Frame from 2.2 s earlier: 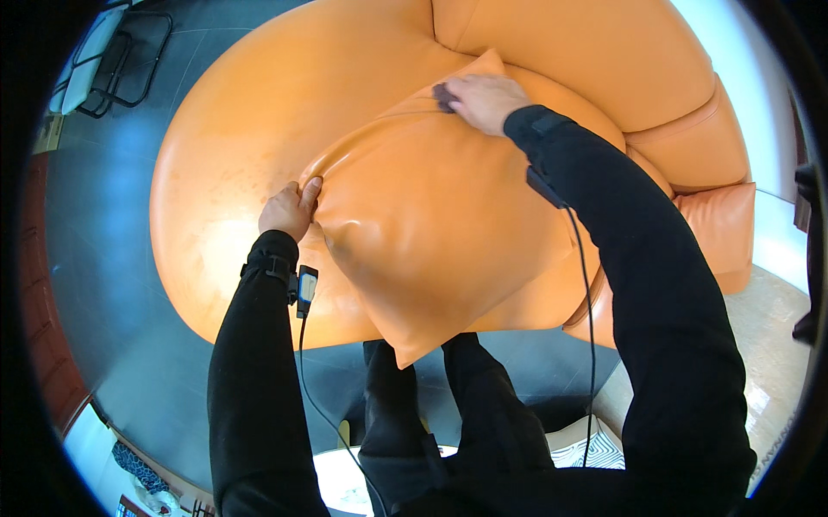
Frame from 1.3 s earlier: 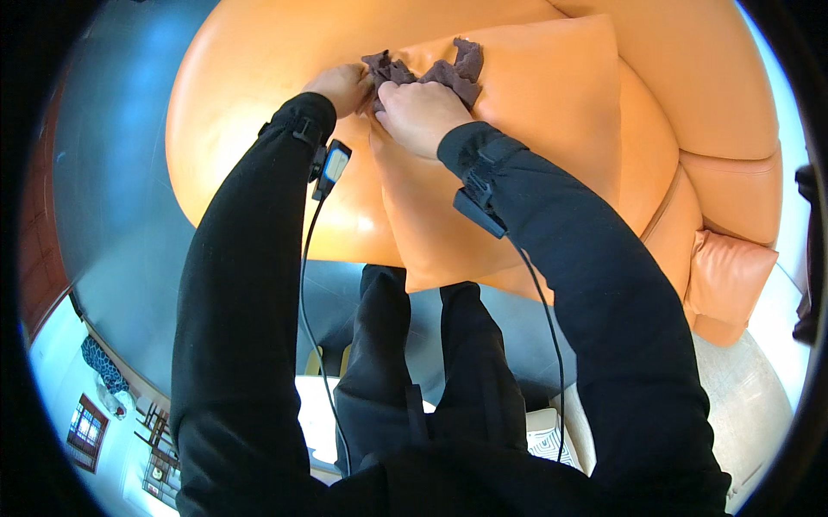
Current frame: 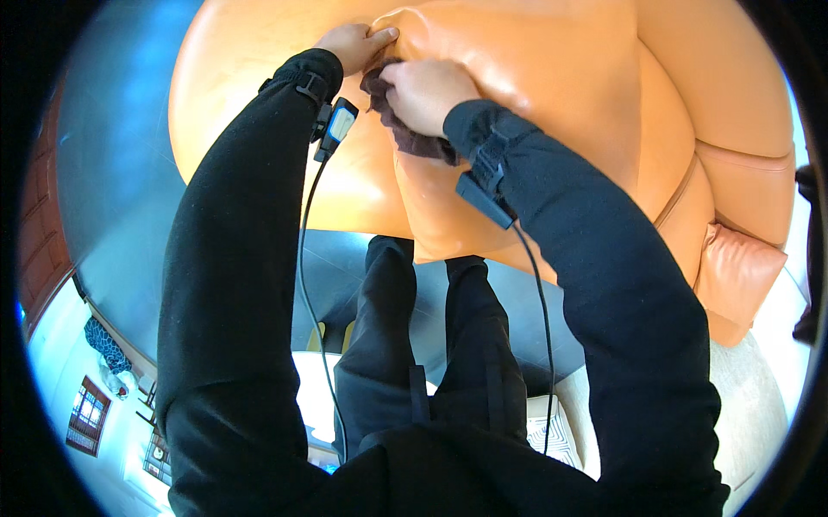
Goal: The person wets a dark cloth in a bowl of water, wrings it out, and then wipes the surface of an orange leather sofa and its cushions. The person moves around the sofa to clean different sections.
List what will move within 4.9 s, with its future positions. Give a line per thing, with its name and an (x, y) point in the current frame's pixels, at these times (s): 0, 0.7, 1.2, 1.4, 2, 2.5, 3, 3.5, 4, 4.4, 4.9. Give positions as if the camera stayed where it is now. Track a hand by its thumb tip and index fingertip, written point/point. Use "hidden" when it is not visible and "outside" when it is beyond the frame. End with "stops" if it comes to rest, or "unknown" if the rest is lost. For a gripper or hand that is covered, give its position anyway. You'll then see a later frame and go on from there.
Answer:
large orange leather cushion: (517, 116) (513, 119) (506, 125) (489, 134) (516, 129) (533, 140) (510, 131) (507, 124) (499, 122) stops
dark brown cloth: (401, 119) (458, 257) (583, 33) (573, 60) (515, 258) (641, 121) (574, 159) (523, 238) (617, 201) (544, 217) (376, 267)
left hand: (399, 32)/(369, 44) (403, 28)/(367, 32) (481, 58)/(495, 39) (462, 59)/(472, 50) (472, 68)/(484, 29) (558, 91)/(568, 39) (532, 86)/(546, 40) (515, 81)/(524, 31) (511, 73)/(520, 25) (508, 70)/(515, 20) (510, 71)/(530, 25)
right hand: (394, 90)/(388, 89) (439, 278)/(436, 276) (587, 35)/(573, 24) (509, 69)/(505, 65) (492, 273)/(485, 263) (659, 104)/(637, 99) (526, 192)/(526, 162) (506, 251)/(502, 234) (619, 179)/(607, 178) (515, 200)/(507, 207) (364, 276)/(365, 282)

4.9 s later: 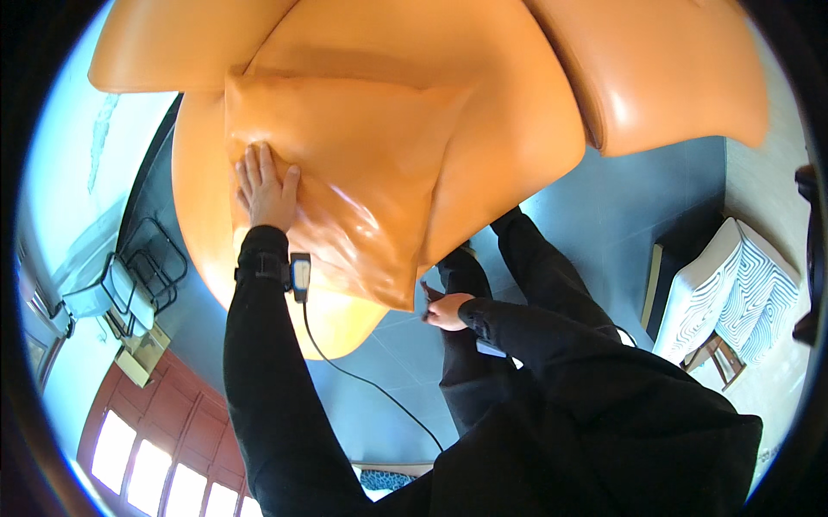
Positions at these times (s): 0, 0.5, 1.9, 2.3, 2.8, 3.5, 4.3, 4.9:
large orange leather cushion: (343, 181) (311, 166) (316, 199) (304, 213) (309, 210) (316, 205) (320, 209) (322, 212)
dark brown cloth: (431, 300) (508, 210) (481, 157) (217, 180) (332, 213) (387, 135) (426, 269) (336, 201)
left hand: (295, 166)/(262, 140) (439, 122)/(421, 98) (282, 301)/(256, 296) (264, 232)/(238, 234) unknown
right hand: (425, 314)/(436, 313) (516, 203)/(508, 209) (486, 126)/(477, 130) (219, 196)/(222, 183) (333, 268)/(343, 259) (367, 99)/(373, 107) (407, 306)/(411, 299) (308, 171)/(315, 180)

